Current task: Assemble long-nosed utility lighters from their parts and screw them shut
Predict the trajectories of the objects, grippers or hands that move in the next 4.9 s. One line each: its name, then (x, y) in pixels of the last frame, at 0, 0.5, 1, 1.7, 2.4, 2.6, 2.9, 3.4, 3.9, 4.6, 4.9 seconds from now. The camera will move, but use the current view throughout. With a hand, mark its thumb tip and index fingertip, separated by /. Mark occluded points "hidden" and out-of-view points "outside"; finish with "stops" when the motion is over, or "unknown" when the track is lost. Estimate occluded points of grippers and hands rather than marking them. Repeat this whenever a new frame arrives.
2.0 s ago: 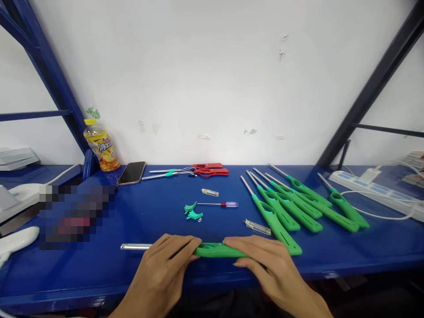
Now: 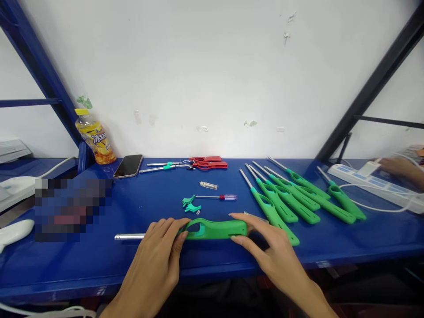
green long-nosed utility lighter: (192, 231) (187, 238) (181, 234) (184, 243) (179, 249) (180, 248) (177, 242) stops
left hand: (185, 235)/(192, 223) (193, 247)/(205, 223) (178, 240)/(210, 224) (185, 246)/(210, 233) (187, 247)/(202, 241) (191, 247)/(202, 242) (187, 246)/(202, 226) (186, 245)/(203, 221) (185, 242)/(201, 225) (190, 242)/(201, 223) (191, 242)/(201, 224)
right hand: (235, 236)/(230, 218) (224, 246)/(220, 231) (231, 219)/(223, 220) (185, 200)/(188, 196) (193, 198)/(195, 194) (193, 200)/(194, 195) (199, 188)/(200, 191) (232, 220)/(234, 228) (236, 231)/(233, 240) (226, 229)/(230, 237) (224, 230)/(232, 238)

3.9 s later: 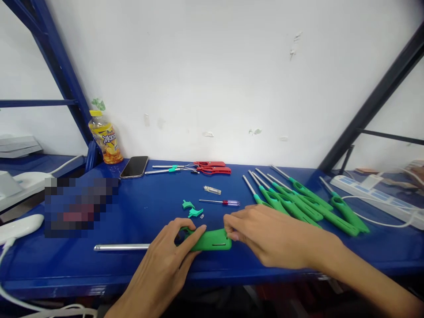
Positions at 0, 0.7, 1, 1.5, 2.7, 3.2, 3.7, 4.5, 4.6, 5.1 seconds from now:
right hand: (241, 236)/(237, 245) (231, 233)/(235, 242) (229, 234)/(236, 242) (226, 232)/(236, 241) (225, 229)/(235, 238) (223, 229)/(236, 241) (219, 230)/(235, 240) (221, 232)/(221, 241) (221, 232)/(222, 243) (223, 230)/(218, 234)

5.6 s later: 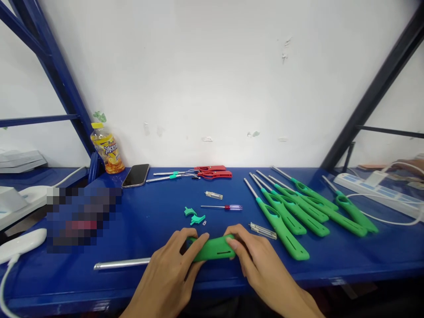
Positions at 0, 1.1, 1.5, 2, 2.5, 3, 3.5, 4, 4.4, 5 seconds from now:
small screwdriver with purple and red handle: (225, 208) (225, 208) (225, 208) (225, 205) (258, 218) (232, 213) (232, 214) (232, 212) (232, 213) (234, 216)
left hand: (196, 251)/(209, 235) (196, 250)/(209, 235) (196, 249)/(208, 234) (207, 254)/(212, 239) (203, 251)/(209, 233) stops
right hand: (228, 236)/(224, 244) (228, 239)/(224, 245) (229, 232)/(222, 235) (236, 208)/(234, 205) (267, 190)/(257, 182) (236, 198)/(220, 188) (236, 203)/(220, 198) (227, 207)/(218, 192) (232, 204)/(220, 192) (233, 202)/(225, 196)

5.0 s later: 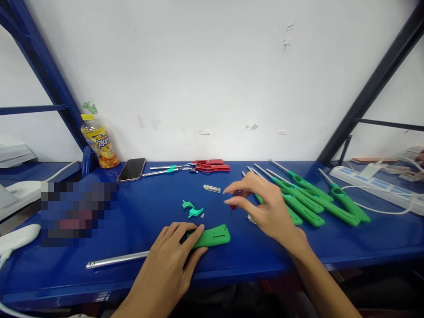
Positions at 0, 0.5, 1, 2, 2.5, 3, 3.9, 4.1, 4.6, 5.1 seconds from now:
green long-nosed utility lighter: (179, 244) (179, 242) (178, 244) (179, 246) (179, 242) (178, 243) (184, 244) (183, 246) (188, 237) (195, 251)
small screwdriver with purple and red handle: (233, 208) (231, 209) (232, 209) (230, 210) (231, 211) (233, 208) (227, 201) (224, 203) (228, 204) (228, 204)
left hand: (200, 243)/(207, 225) (201, 243)/(207, 225) (201, 243)/(207, 225) (201, 243)/(207, 226) (201, 243)/(207, 226) (201, 242)/(207, 226) (204, 246)/(209, 229) (202, 247)/(209, 228) (189, 238)/(197, 218) (186, 246)/(204, 244)
right hand: (231, 194)/(223, 189) (232, 201)/(214, 188) (231, 200)/(219, 192) (230, 201)/(216, 192) (233, 204)/(216, 202) (230, 197)/(225, 196) (231, 201)/(230, 199) (220, 209)/(219, 206) (215, 237)/(209, 240) (219, 263)/(209, 247)

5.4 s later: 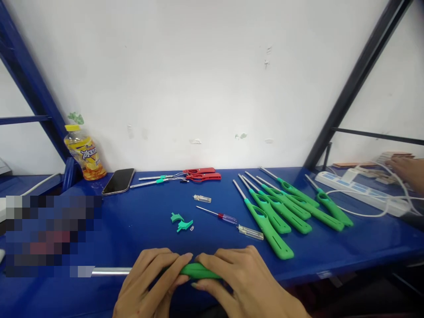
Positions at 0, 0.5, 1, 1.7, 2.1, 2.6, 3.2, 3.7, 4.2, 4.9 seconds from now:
green long-nosed utility lighter: (185, 270) (266, 196) (291, 199) (294, 205) stops
red lighter casing half, hollow shell: (203, 178) (203, 178) (203, 178) (203, 178) (201, 178) (207, 186) (209, 189) (208, 192) (200, 200) (195, 213)
red lighter casing half, cover: (205, 175) (205, 175) (205, 175) (205, 175) (202, 176) (206, 184) (211, 177) (215, 184) stops
metal nozzle tube with teal collar and wires: (159, 181) (159, 181) (159, 181) (159, 181) (159, 181) (153, 182) (162, 182) (164, 178) (165, 163) (168, 161)
left hand: (173, 269)/(192, 259) (172, 259)/(192, 251) unknown
right hand: (198, 288)/(197, 275) (288, 219)/(280, 209) (307, 209)/(304, 203) (239, 194)/(239, 196) (209, 184)/(208, 176) (217, 190)/(216, 184) (217, 184)/(217, 178) (216, 192)/(214, 185) (213, 203)/(211, 200) (209, 215)/(209, 214)

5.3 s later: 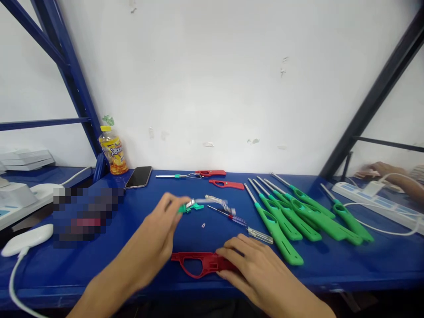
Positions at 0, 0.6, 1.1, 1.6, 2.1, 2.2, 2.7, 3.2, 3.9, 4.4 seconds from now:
metal nozzle tube with teal collar and wires: (184, 208) (173, 256) (173, 254) (176, 253) (169, 255) (167, 253) (169, 254) (168, 253) (171, 253) (173, 250)
left hand: (179, 210)/(191, 197) (171, 259)/(184, 245) (171, 259)/(184, 243) (172, 257)/(186, 243) (166, 261)/(189, 246) (165, 261)/(186, 245) (153, 259)/(187, 246) (158, 273)/(185, 251) (162, 269)/(187, 249) (169, 264)/(187, 247)
right hand: (221, 274)/(215, 258) (226, 267)/(220, 255) (227, 267)/(223, 259) (228, 265)/(223, 261) (229, 263)/(223, 261) (229, 264)/(222, 261) (229, 263)/(222, 263) (230, 263)/(223, 262) (230, 258)/(223, 257) (229, 258)/(221, 257)

